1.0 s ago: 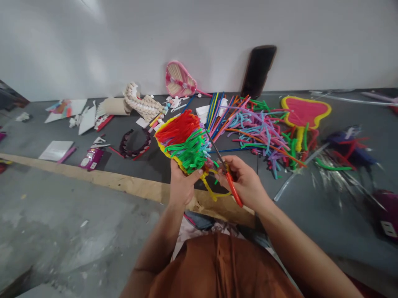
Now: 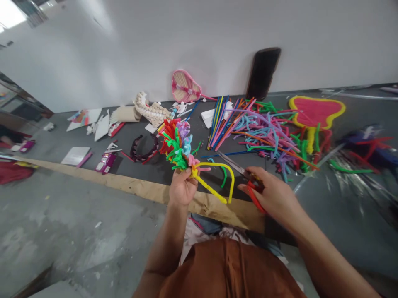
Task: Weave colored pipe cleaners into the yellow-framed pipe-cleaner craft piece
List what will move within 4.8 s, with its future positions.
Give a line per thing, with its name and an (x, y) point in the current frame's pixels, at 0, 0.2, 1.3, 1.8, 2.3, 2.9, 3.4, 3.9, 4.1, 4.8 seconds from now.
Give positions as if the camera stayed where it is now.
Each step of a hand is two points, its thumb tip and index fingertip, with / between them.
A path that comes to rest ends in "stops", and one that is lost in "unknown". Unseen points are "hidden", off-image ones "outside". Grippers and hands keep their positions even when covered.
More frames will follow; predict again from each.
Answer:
multicolored yellow-framed pipe-cleaner craft: (178, 147) (175, 149) (200, 150) (194, 146) (194, 147) (199, 147) (201, 147) (204, 149) stops
scissors with red and yellow handles: (246, 176) (252, 177) (271, 180) stops
left hand: (192, 166)/(186, 163) (195, 166)/(185, 157) (218, 179)/(202, 159) (218, 174)/(199, 156) (218, 178)/(198, 160) (219, 178)/(201, 159) (220, 174)/(202, 156) (220, 176)/(204, 157) stops
right hand: (242, 183)/(244, 171) (258, 182)/(253, 172) (222, 172)/(222, 169) (221, 174)/(222, 177) (217, 170)/(223, 178) (221, 172)/(221, 177) (225, 171)/(221, 173) (223, 175)/(220, 177) (226, 173)/(222, 176) (225, 171)/(221, 173)

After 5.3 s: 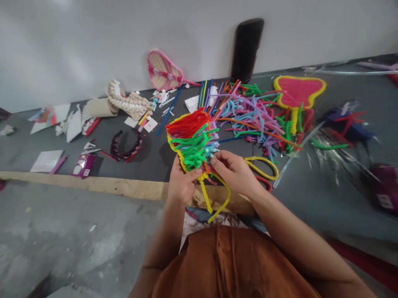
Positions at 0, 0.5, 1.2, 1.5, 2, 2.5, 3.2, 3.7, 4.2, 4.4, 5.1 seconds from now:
multicolored yellow-framed pipe-cleaner craft: (193, 143) (197, 143) (188, 140) (187, 142) (184, 142) (189, 153) (188, 158) (190, 158) (195, 157) (195, 157) (192, 159)
left hand: (205, 168)/(191, 152) (209, 172)/(194, 153) (201, 167)/(188, 152) (196, 164)/(188, 155) (199, 164)/(187, 154) (199, 169)/(190, 158) (195, 185)/(195, 179) (196, 183)/(197, 181) stops
right hand: (211, 160)/(213, 167) (210, 160)/(217, 171) (210, 175)/(210, 174) (213, 167)/(213, 166) (213, 167)/(209, 168) (209, 176)/(203, 176) (202, 182)/(202, 185) (207, 181)/(207, 183) (206, 181)/(208, 185) (206, 185)/(207, 189) (215, 209)/(194, 201)

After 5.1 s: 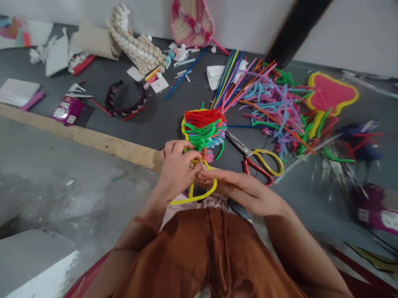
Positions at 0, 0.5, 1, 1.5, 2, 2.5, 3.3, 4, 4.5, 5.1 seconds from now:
multicolored yellow-framed pipe-cleaner craft: (204, 132) (202, 131) (202, 123) (206, 126) (205, 132) (206, 140) (207, 137) (203, 131) (186, 123) (188, 127)
left hand: (200, 162)/(200, 160) (204, 161)/(203, 158) (190, 145)/(188, 155) (196, 156)/(195, 155) (200, 164)/(200, 156) (193, 167)/(184, 158) (207, 163)/(195, 151) (204, 160)/(195, 156) (192, 151)/(184, 149) (194, 152)/(184, 148)
right hand: (220, 188)/(200, 176) (217, 151)/(211, 151) (198, 167)/(200, 146) (205, 147)/(202, 152) (208, 153)/(206, 157) (216, 163)/(214, 166) (215, 163)/(213, 166) (219, 164)/(216, 160) (217, 174)/(204, 172) (212, 180)/(203, 182)

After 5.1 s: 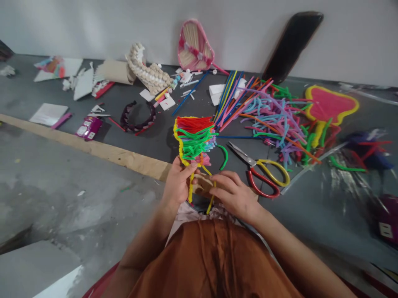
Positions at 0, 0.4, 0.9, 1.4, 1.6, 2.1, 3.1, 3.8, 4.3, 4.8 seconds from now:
multicolored yellow-framed pipe-cleaner craft: (194, 140) (194, 142) (196, 142) (199, 133) (198, 135) (204, 134) (208, 150) stops
left hand: (200, 163)/(191, 159) (198, 164)/(187, 156) (201, 167)/(182, 148) (205, 168)/(184, 148) (207, 168)/(189, 150) unknown
right hand: (218, 190)/(209, 192) (210, 200)/(204, 199) (238, 175)/(236, 173) (209, 179)/(215, 189) (203, 178)/(208, 189) (209, 167)/(210, 179) (212, 170)/(219, 180) (214, 173)/(209, 178) (213, 176)/(209, 176) (216, 175)/(215, 177)

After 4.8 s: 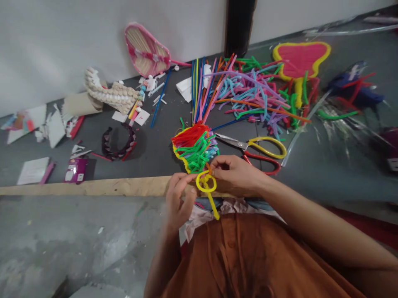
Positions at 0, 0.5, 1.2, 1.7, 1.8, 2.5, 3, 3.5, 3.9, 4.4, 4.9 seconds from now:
multicolored yellow-framed pipe-cleaner craft: (195, 148) (201, 147) (198, 146) (194, 146) (195, 147) (190, 144) (193, 151) (189, 154) (188, 155) (227, 208) (217, 162)
left hand: (194, 186)/(199, 176) (202, 181)/(203, 177) (199, 181)/(200, 176) (197, 179)/(197, 168) (198, 178)/(200, 168) (198, 175)/(198, 171) (211, 177)/(208, 173) (203, 176)/(205, 173) (203, 175)/(202, 173) (178, 185)/(184, 181) (171, 144)/(194, 138)
right hand: (213, 174)/(213, 175) (215, 175)/(217, 177) (251, 179)/(254, 185) (259, 169)/(259, 172) (261, 165)/(264, 170) (252, 144)/(254, 148) (234, 179)/(240, 173) (239, 166)/(237, 165) (243, 188)/(217, 193) (182, 83)/(181, 95) (227, 88)/(231, 99)

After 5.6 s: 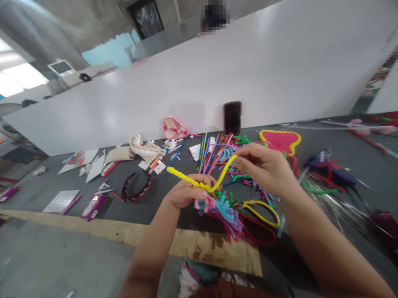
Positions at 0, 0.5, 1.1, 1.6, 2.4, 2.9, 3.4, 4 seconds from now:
multicolored yellow-framed pipe-cleaner craft: (221, 212) (226, 204) (228, 204) (227, 205) (231, 206) (224, 207) (217, 202) (221, 191)
left hand: (208, 196)/(208, 191) (206, 188)/(207, 183) (208, 185)/(207, 179) (209, 184)/(206, 178) (211, 184)/(208, 178) (215, 184)/(212, 178) (216, 182)/(212, 170) (215, 183)/(214, 172)
right hand: (233, 158)/(233, 160) (211, 171)/(215, 174) (212, 169)/(213, 171) (210, 173)/(211, 176) (216, 174)/(223, 178) (216, 183)/(220, 183) (216, 184)/(216, 188) (213, 221)/(209, 228)

